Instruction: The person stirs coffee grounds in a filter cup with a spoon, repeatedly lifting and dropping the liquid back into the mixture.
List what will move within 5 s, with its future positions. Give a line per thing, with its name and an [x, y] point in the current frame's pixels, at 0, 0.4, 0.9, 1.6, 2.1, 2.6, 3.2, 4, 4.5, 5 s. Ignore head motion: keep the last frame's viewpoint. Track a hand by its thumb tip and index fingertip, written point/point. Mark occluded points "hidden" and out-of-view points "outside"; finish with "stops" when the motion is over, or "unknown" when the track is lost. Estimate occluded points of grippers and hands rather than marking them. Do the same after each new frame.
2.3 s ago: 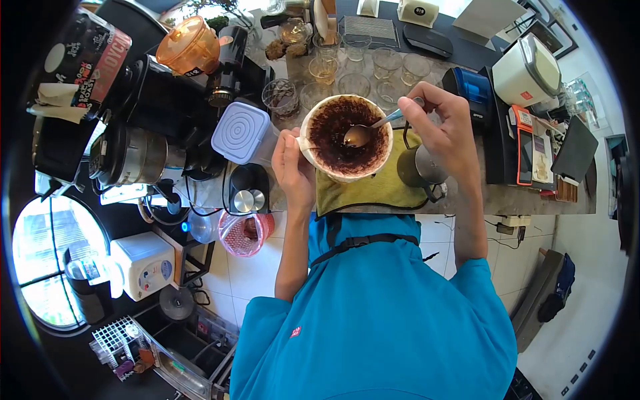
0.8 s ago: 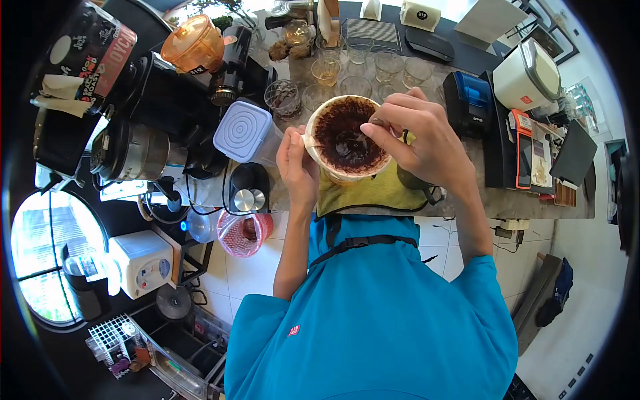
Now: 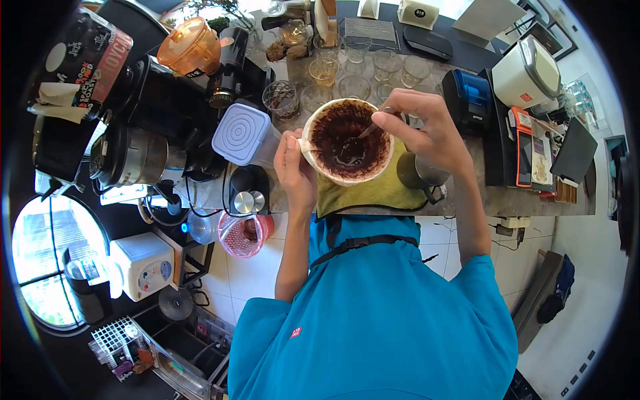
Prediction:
metal spoon: [369, 130] [362, 126] [373, 144] [368, 127] [368, 130] [370, 130] [370, 119] stops
right hand: [378, 123]/[386, 121] [393, 116]/[387, 110] [390, 140]/[389, 134] [372, 109]/[386, 109] [372, 112]/[382, 112] [382, 118]/[384, 110] [394, 105]/[398, 99] [399, 93]/[403, 101] [382, 93]/[399, 112] [389, 95]/[402, 105]

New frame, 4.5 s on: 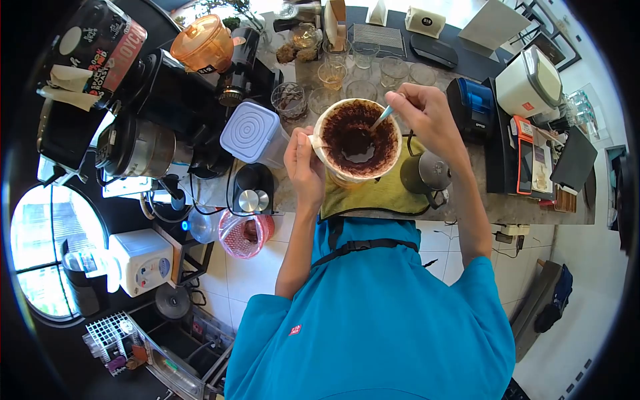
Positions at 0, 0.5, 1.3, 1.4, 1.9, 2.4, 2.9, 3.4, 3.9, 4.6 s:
right hand: [390, 97]/[406, 116] [398, 98]/[409, 109] [378, 118]/[393, 123] [378, 114]/[395, 123] [403, 98]/[413, 113] [404, 95]/[410, 115] [390, 115]/[399, 122] [410, 101]/[414, 114] [402, 103]/[407, 123] [399, 105]/[404, 121]

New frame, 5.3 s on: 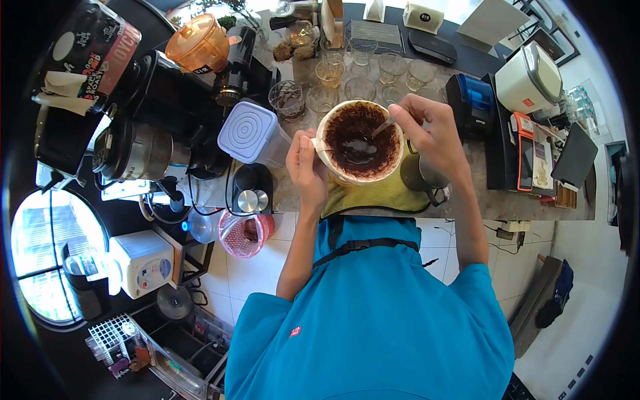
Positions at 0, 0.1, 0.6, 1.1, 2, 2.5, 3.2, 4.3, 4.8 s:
right hand: [393, 110]/[399, 120] [396, 107]/[401, 119] [409, 107]/[416, 113] [408, 103]/[409, 117] [387, 122]/[400, 125] [387, 117]/[396, 124] [385, 121]/[399, 128] [395, 102]/[400, 117] [402, 106]/[412, 115]

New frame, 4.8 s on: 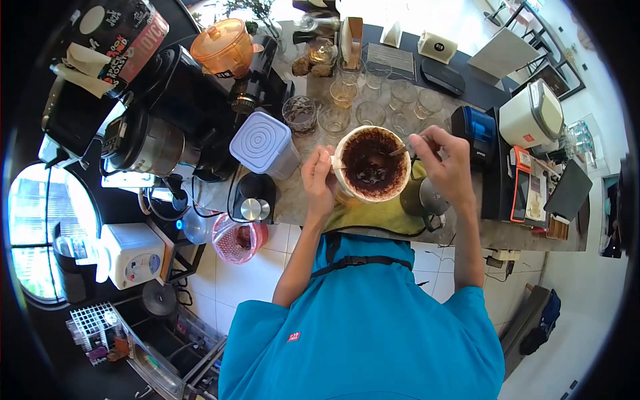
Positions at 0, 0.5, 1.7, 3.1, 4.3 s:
right hand: [413, 137]/[420, 146] [424, 129]/[425, 146] [410, 135]/[412, 150] [409, 138]/[410, 152] [404, 138]/[411, 147]

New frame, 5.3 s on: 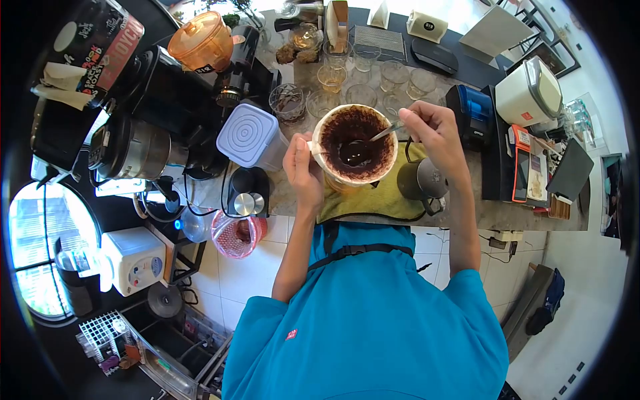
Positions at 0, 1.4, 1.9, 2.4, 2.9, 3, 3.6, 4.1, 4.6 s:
right hand: [401, 114]/[405, 129] [396, 123]/[402, 137] [398, 131]/[399, 129] [393, 146]/[395, 136] [388, 126]/[394, 120] [397, 125]/[402, 119] [400, 123]/[390, 114] [400, 115]/[400, 125] [396, 114]/[401, 121]

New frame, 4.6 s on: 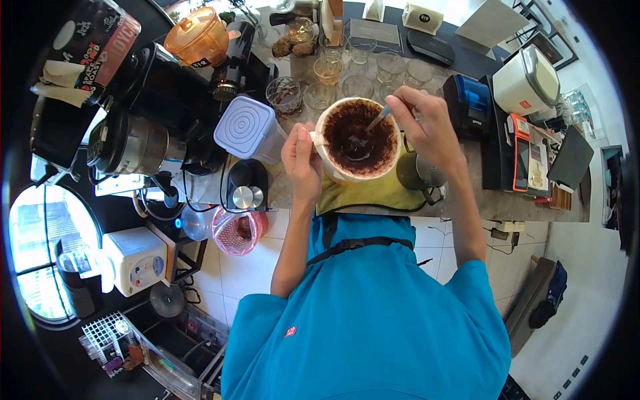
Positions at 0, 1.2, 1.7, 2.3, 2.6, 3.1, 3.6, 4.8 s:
right hand: [392, 99]/[397, 107] [394, 106]/[397, 107] [402, 97]/[407, 106] [405, 93]/[407, 103] [399, 98]/[402, 116] [412, 98]/[413, 105] [408, 97]/[408, 113] [402, 103]/[403, 119]

